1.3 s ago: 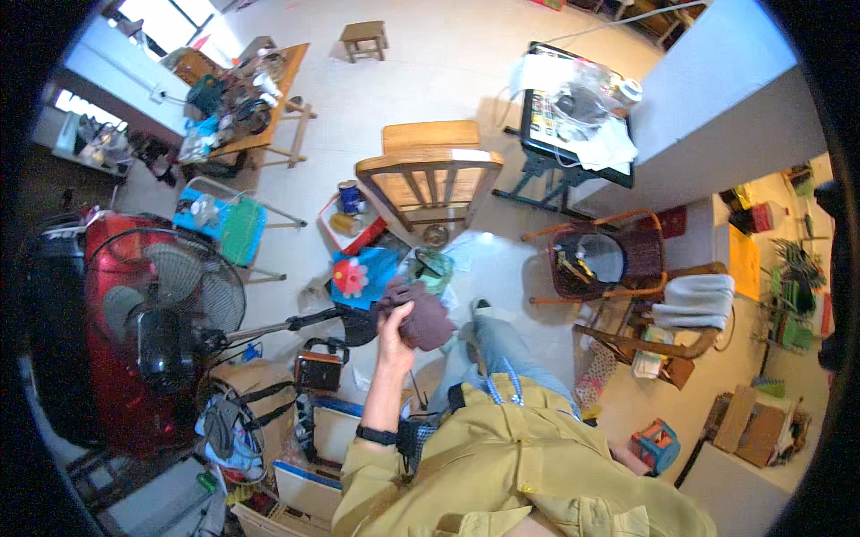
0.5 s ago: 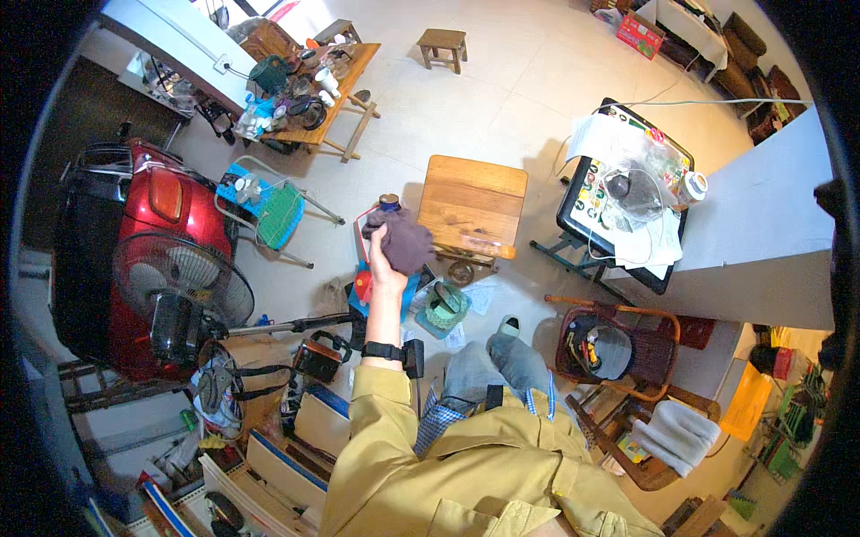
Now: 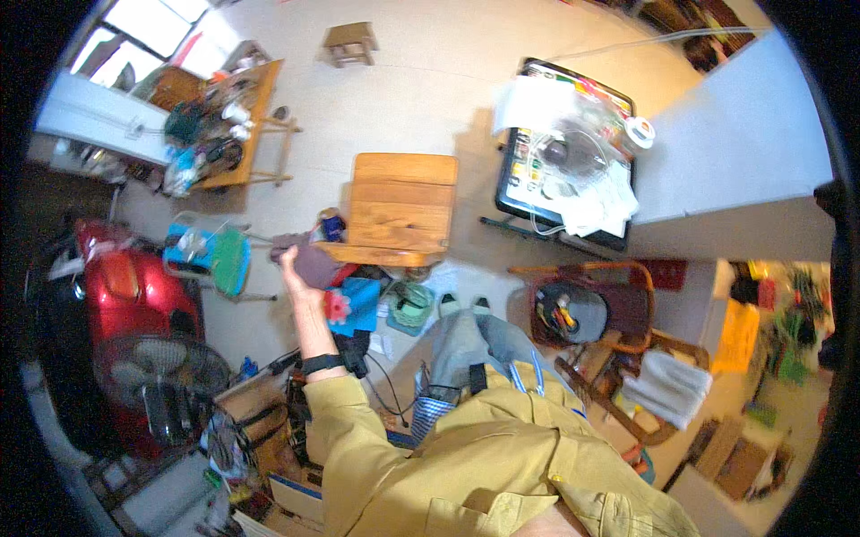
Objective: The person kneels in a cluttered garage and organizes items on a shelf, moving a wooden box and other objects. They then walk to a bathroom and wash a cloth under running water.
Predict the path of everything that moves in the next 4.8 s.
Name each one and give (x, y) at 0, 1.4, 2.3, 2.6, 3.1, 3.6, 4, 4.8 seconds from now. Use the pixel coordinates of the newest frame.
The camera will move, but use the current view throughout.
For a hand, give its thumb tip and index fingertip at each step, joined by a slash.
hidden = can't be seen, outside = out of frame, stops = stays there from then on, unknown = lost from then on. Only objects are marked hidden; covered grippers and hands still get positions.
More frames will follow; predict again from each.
dark purple cloth: (310, 262) (288, 182) (363, 62) (388, 49) (385, 51) (380, 57) (387, 51) (429, 34)
smartphone with red screen: hidden (646, 310) (623, 307) (607, 319) (607, 311) (614, 302) (612, 289) (591, 226)
left hand: (292, 244)/(306, 238) (283, 155)/(283, 164) (370, 41)/(360, 51) (395, 29)/(390, 38) (396, 29)/(383, 35) (390, 35)/(381, 38) (397, 31)/(388, 34) (440, 21)/(427, 24)
right hand: (576, 435)/(582, 435) (648, 343)/(638, 346) (616, 350)/(607, 354) (600, 362)/(591, 366) (599, 352)/(590, 356) (604, 338)/(593, 340) (602, 327)/(592, 329) (584, 261)/(572, 261)

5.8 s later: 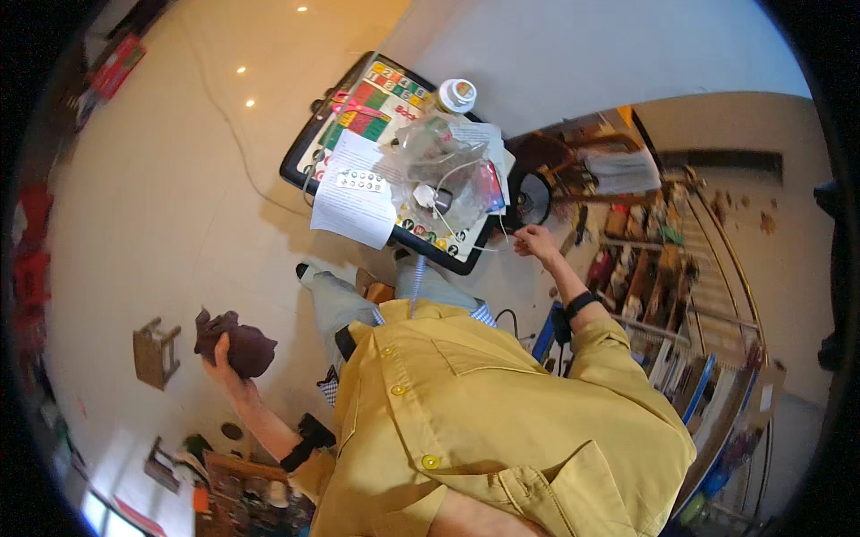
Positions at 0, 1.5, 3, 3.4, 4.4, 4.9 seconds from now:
dark purple cloth: (239, 345) (134, 233) (179, 118) (181, 122) (146, 156) (82, 188)
white charging cable: (481, 247) (451, 237) (496, 237) (496, 237) hidden hidden
left hand: (222, 340)/(212, 326) (125, 215)/(128, 207) (184, 97)/(190, 95) (186, 101)/(191, 97) (148, 140)/(152, 131) (79, 177)/(85, 168)
right hand: (516, 228)/(515, 234) (477, 222)/(486, 213) (385, 172)/(397, 173) (381, 173)/(388, 176) (425, 75)/(415, 101) (138, 122)/(138, 115)

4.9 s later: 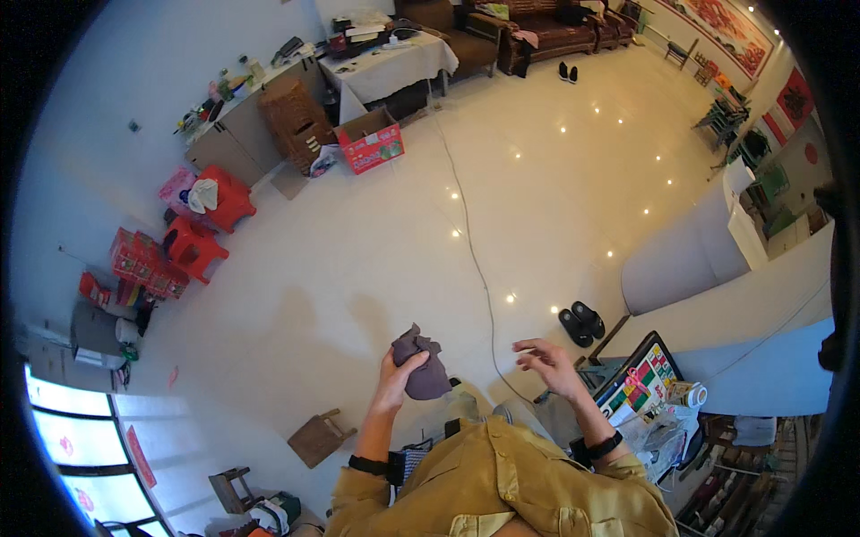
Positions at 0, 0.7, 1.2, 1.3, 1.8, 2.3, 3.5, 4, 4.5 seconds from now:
dark purple cloth: (422, 364) (379, 295) (353, 207) (351, 189) (322, 137) (338, 109) (358, 51) stops
left hand: (427, 355)/(422, 338) (375, 302)/(363, 283) (341, 211)/(338, 206) (335, 196)/(334, 195) (316, 138)/(317, 141) (336, 105)/(339, 105) (358, 49)/(359, 57) (353, 47)/(351, 52) (354, 44)/(351, 51)
right hand: (527, 360)/(520, 345) (396, 290)/(395, 284) (369, 197)/(362, 191) (364, 180)/(358, 176) (328, 128)/(329, 128) (341, 101)/(345, 111) (362, 43)/(361, 51) (364, 40)/(363, 49) (377, 21)/(378, 20)

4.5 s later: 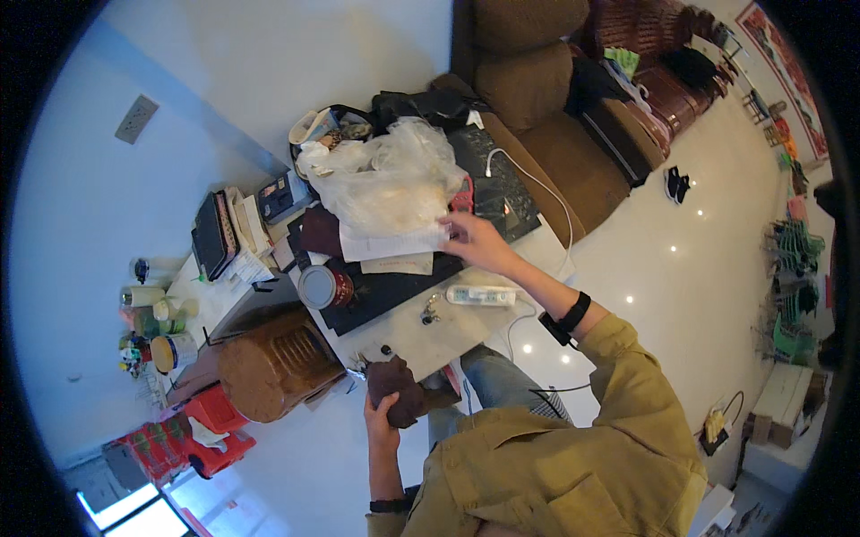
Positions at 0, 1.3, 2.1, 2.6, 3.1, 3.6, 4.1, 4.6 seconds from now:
dark purple cloth: (399, 391) (403, 368) (401, 370) (399, 450) (425, 536) outside outside outside
translucent white plastic bag: (390, 181) (437, 233) (414, 199) (414, 199) (414, 199) hidden hidden hidden
left hand: (396, 395)/(383, 377) (402, 374)/(389, 362) (406, 378)/(386, 367) (409, 462)/(382, 449) outside outside outside outside
right hand: (441, 247)/(440, 221) (466, 267)/(455, 257) (409, 355)/(400, 346) (398, 436)/(387, 424) (418, 533)/(400, 524) outside outside outside

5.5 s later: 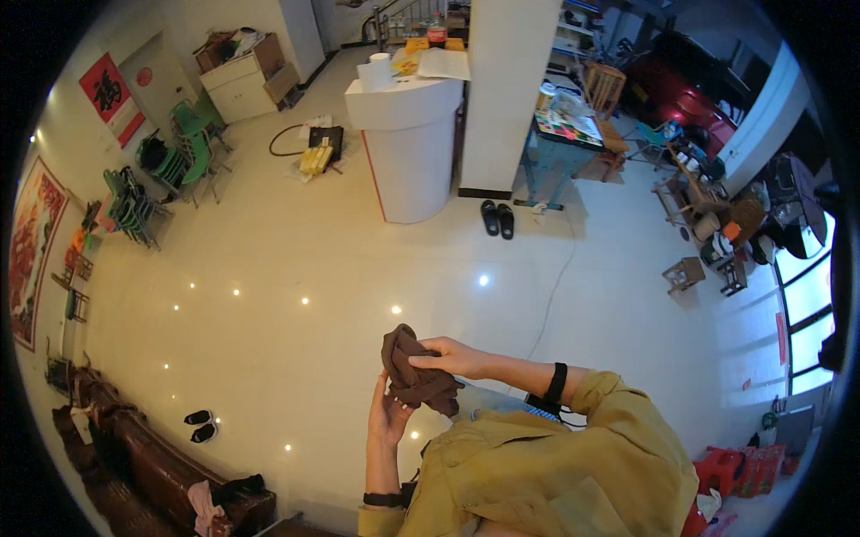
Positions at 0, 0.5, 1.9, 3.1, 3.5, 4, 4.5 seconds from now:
dark purple cloth: (415, 372) (291, 306) (206, 146) (241, 69) (258, 61) (274, 49) (298, 33)
left hand: (377, 377)/(391, 367) (277, 322)/(282, 318) (198, 158)/(201, 160) (237, 78)/(242, 85) (254, 61)/(262, 67) (273, 48)/(279, 53) (296, 31)/(300, 34)
right hand: (412, 359)/(403, 365) (273, 288)/(278, 301) (200, 130)/(201, 136) (239, 65)/(240, 69) (254, 51)/(254, 55) (273, 42)/(273, 44) (301, 29)/(302, 32)

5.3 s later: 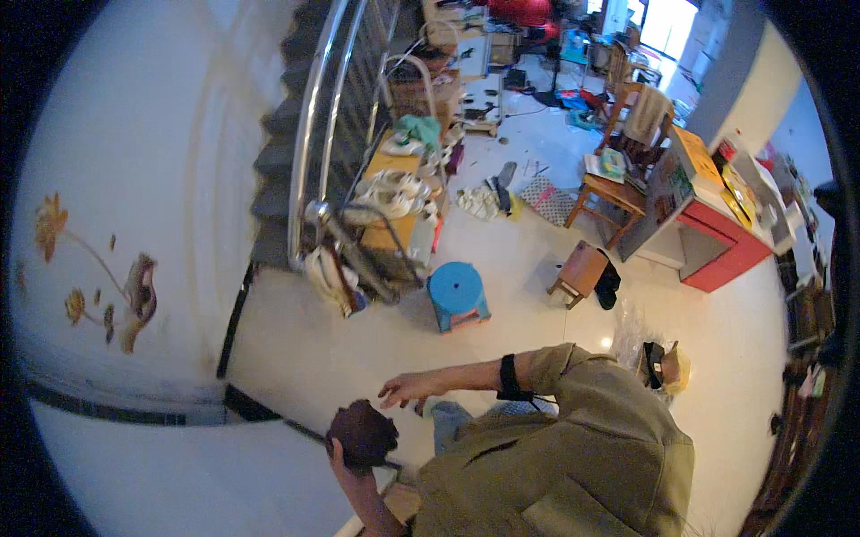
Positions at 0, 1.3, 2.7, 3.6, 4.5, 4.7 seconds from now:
dark purple cloth: (361, 434) (204, 374) (192, 415) (205, 410) (194, 441) (195, 458)
left hand: (335, 438)/(342, 419) (193, 371)/(199, 378) (187, 425)/(198, 434) (205, 418)/(218, 426) (193, 450)/(204, 453) (193, 468)/(206, 472)
right hand: (383, 407)/(382, 400) (174, 356)/(178, 363) (167, 468)/(178, 481) (183, 467)/(190, 480) (212, 469)/(222, 464) (208, 481)/(221, 468)

